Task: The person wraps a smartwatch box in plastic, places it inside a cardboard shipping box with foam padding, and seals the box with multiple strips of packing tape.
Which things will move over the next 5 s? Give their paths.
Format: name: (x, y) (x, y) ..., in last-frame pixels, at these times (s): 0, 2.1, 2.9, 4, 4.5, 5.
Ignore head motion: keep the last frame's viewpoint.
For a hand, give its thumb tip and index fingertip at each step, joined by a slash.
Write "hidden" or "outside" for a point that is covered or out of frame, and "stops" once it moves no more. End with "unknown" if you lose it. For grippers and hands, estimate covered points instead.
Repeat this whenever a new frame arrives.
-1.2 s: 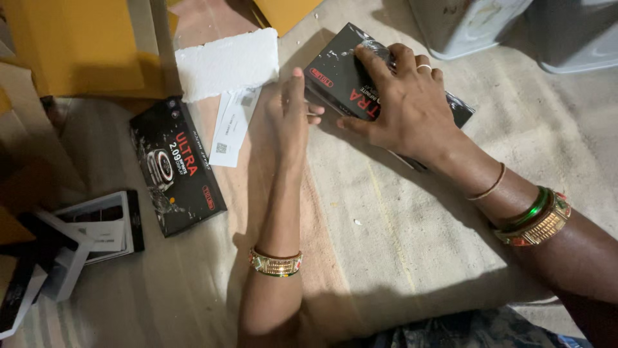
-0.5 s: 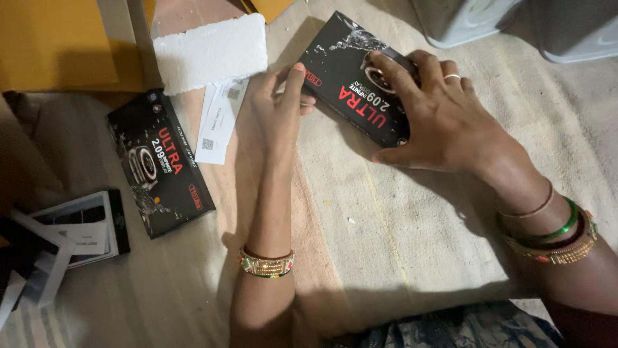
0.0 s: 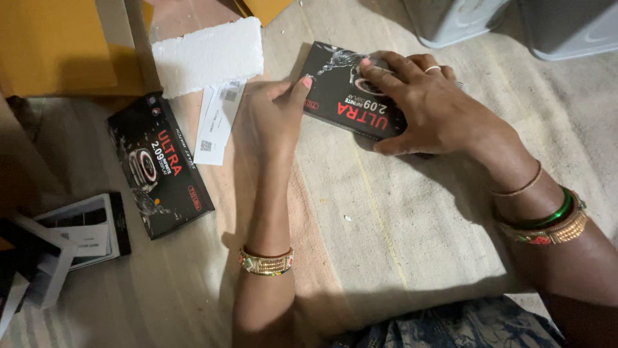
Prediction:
black smartwatch box: (372, 99) (408, 142) (394, 153) (415, 154) stops
clear tape strip: hidden hidden (425, 102) (406, 140) hidden hidden
left hand: (307, 76)/(294, 81) outside (376, 153)/(360, 117) (378, 162)/(365, 125) (365, 164)/(356, 133) (366, 161)/(356, 131)
right hand: (381, 154)/(364, 67) outside (467, 89)/(461, 77) (430, 121)/(431, 109) (441, 111)/(508, 67) (377, 147)/(372, 136)

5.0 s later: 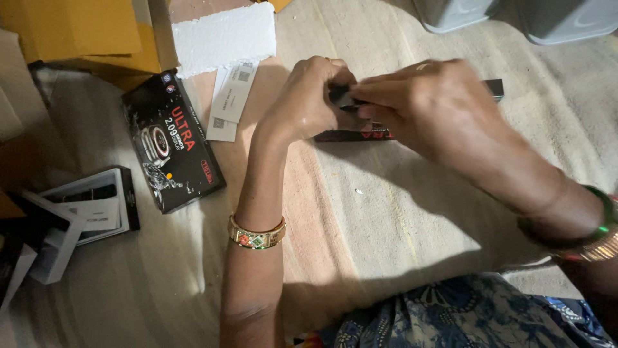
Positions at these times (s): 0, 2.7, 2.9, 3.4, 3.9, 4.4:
black smartwatch box: (406, 111) (453, 75) (453, 75) (400, 104) (468, 38) (469, 97)
clear tape strip: hidden hidden hidden (423, 30) (438, 57) (459, 92)
left hand: (362, 126)/(352, 98) outside (518, 33)/(511, 25) (392, 130)/(395, 122) (414, 99)/(410, 82) (420, 120)/(417, 107)
right hand: (373, 102)/(368, 92) outside outside (433, 42)/(428, 45) (586, 53)/(582, 41) (487, 99)/(481, 85)

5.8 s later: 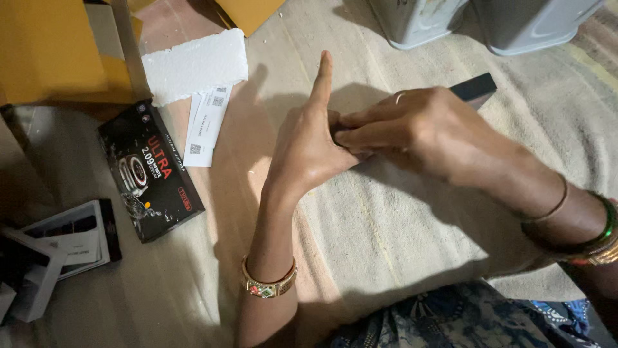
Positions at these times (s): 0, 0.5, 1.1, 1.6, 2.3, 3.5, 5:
black smartwatch box: (415, 121) (406, 124) (333, 114) (337, 103) (350, 136) (307, 27) outside
yellow cardboard shipping box: (68, 50) (68, 50) (68, 50) (68, 50) (68, 50) (68, 50) (209, 95)
left hand: (361, 148)/(320, 51) (366, 151)/(366, 130) (287, 87)/(284, 82) (270, 83)/(277, 86) (305, 91)/(296, 74) (284, 55)/(304, 90) (94, 88)/(69, 74)
right hand: (373, 152)/(353, 138) (448, 127)/(428, 117) (333, 86)/(334, 38) (277, 139)/(283, 70) (324, 128)/(329, 103) (336, 18)/(339, 53) outside

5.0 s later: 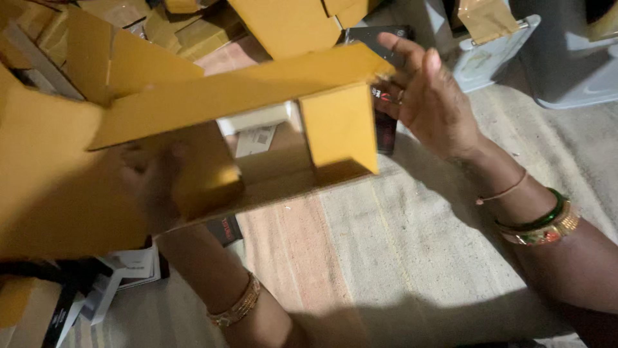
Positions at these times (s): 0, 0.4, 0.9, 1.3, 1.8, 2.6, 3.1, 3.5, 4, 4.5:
yellow cardboard shipping box: (256, 145) (307, 148) (307, 149) (288, 163) (341, 137) (326, 183) (334, 164) (368, 165) (359, 167) (354, 172)
left hand: (163, 144)/(145, 131) (239, 141)/(238, 134) (243, 152)/(231, 127) (207, 170)/(208, 142) (266, 162)/(254, 125) (270, 169)/(239, 143) (282, 150)/(251, 150) (331, 194)/(309, 164) (296, 189)/(272, 176) (257, 187)/(258, 171)
right hand: (432, 62)/(381, 37) (355, 128)/(357, 78) (358, 117)/(354, 98) (340, 144)/(338, 131) (379, 117)/(369, 98) (358, 169)/(349, 148) (372, 150)/(367, 130) (388, 158)/(397, 129) (349, 169)/(346, 151) (375, 187)/(383, 173)

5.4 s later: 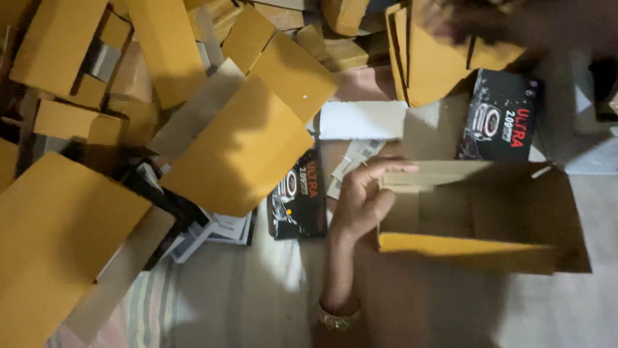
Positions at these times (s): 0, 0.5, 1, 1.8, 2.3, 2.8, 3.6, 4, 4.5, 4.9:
yellow cardboard shipping box: (478, 215) (400, 194) (438, 212) (479, 220) (480, 224) (484, 226) (490, 222) (488, 220) (484, 222) (480, 217)
long white foam sheet: hidden hidden hidden (558, 176) (552, 191) (569, 197) (483, 200) (468, 209) (467, 227) (453, 226)
left hand: (386, 195)/(411, 172) (374, 180)/(384, 157) (372, 196)/(390, 173) (385, 191)/(403, 173) (388, 196)/(401, 172) (386, 203)/(405, 175) (409, 209)/(409, 181) (426, 258)/(416, 186) (436, 257)/(425, 189) (434, 256)/(425, 186)
right hand: (455, 100)/(451, 93) (314, 141)/(319, 131) (349, 152)/(353, 136) (573, 183)/(586, 154) (569, 178)/(586, 142) (568, 184)/(591, 138) (544, 186)/(549, 164) (547, 209)/(540, 197) (473, 242)/(442, 213) (463, 261)/(436, 233)

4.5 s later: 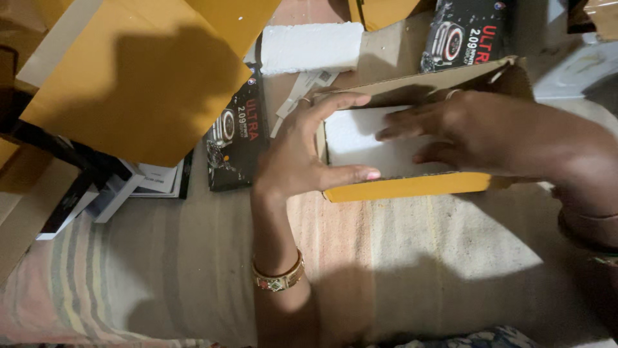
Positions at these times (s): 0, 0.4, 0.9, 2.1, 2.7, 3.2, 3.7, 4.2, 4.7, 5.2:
black smartwatch box: (464, 37) (464, 37) (464, 37) hidden (426, 121) (410, 133) (400, 144) (407, 136) (405, 139) (399, 145)
yellow cardboard shipping box: (425, 135) (421, 131) (421, 133) (417, 135) (432, 159) (426, 140) (425, 135) (430, 127) (424, 128) (418, 132)
left hand: (373, 179)/(363, 103) (372, 180)/(364, 100) (362, 152)/(360, 100) (364, 157)/(354, 103) (366, 184)/(345, 86) (350, 131)/(349, 101) (326, 130)/(354, 101) (325, 122)/(351, 99) (319, 119)/(346, 100) (314, 113)/(344, 96)
right hand: (414, 161)/(383, 132) (406, 186)/(380, 159) (408, 151)/(385, 130) unknown

